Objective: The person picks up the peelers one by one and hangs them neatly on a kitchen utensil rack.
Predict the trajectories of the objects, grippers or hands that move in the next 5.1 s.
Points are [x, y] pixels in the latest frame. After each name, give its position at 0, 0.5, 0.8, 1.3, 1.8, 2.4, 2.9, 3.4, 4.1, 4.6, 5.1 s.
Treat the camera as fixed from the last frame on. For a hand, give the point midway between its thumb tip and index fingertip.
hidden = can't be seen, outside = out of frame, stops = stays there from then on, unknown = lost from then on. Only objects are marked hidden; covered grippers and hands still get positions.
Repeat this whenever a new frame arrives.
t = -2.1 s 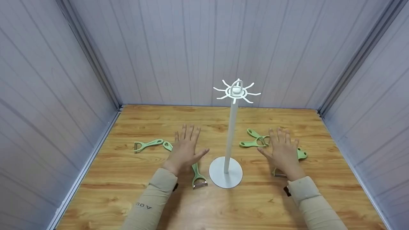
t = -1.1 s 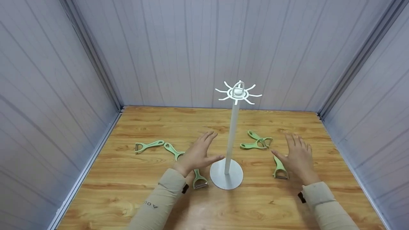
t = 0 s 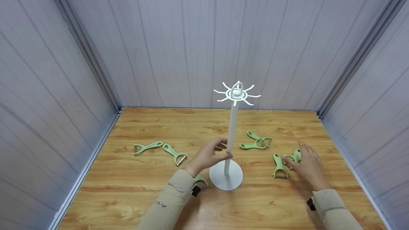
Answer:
green Y-shaped peeler: [295, 158] [295, 158] [295, 158] [296, 157] [296, 157] [299, 156] [297, 152] [295, 153] [289, 147] [285, 143] [279, 138]
right hand: [289, 148] [294, 150] [297, 151] [298, 154] [295, 156] [292, 157] [297, 155] [293, 151] [286, 146] [281, 142] [275, 138]

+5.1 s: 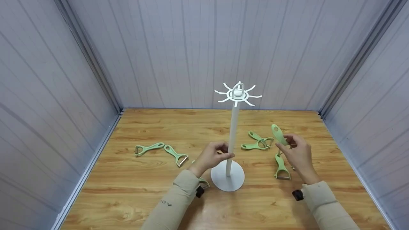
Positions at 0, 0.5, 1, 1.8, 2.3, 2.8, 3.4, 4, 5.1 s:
green Y-shaped peeler: [281, 139] [279, 135] [277, 132] [270, 127] [266, 127] [261, 125] [255, 119] [250, 120] [244, 120]
right hand: [277, 139] [275, 135] [273, 133] [264, 130] [260, 129] [256, 128] [250, 122] [245, 124] [251, 126]

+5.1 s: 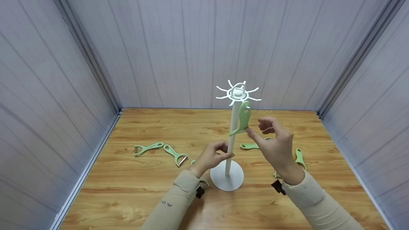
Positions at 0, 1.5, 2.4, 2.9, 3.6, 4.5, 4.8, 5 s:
green Y-shaped peeler: [277, 174] [277, 174] [277, 174] [277, 174] [277, 174] [277, 174] [277, 174] [279, 167]
right hand: [250, 125] [269, 125] [276, 130] [280, 136] [281, 142] [278, 153] [277, 156] [276, 158]

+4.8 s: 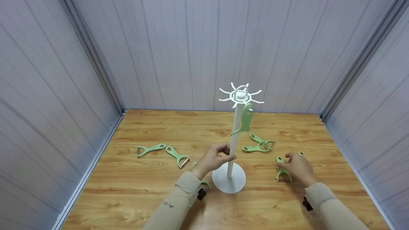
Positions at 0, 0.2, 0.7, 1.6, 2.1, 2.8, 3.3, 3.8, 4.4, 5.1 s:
green Y-shaped peeler: [282, 170] [282, 169] [282, 168] [280, 168] [277, 161] [273, 152] [269, 149] [266, 147] [266, 144] [267, 136]
right hand: [280, 159] [279, 161] [279, 165] [277, 166] [274, 159] [270, 151] [268, 148] [264, 148] [263, 146] [265, 137]

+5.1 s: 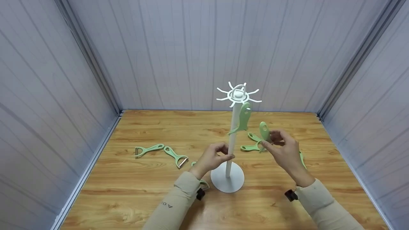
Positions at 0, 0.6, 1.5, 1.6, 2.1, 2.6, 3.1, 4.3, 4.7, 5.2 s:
green Y-shaped peeler: [265, 135] [267, 129] [269, 117] [268, 116] [260, 114] [255, 114] stops
right hand: [263, 136] [264, 131] [266, 117] [265, 117] [258, 115] [251, 115] [249, 119] [268, 123] [275, 122] [281, 124]

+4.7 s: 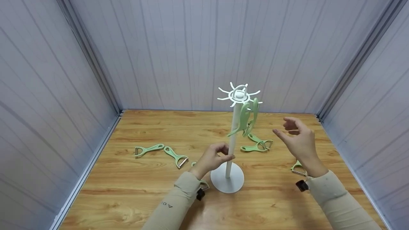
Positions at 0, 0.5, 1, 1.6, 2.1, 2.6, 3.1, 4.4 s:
right hand: [276, 123] [282, 125] [289, 128] [296, 133] [299, 138] [301, 144] [301, 149] [298, 160]

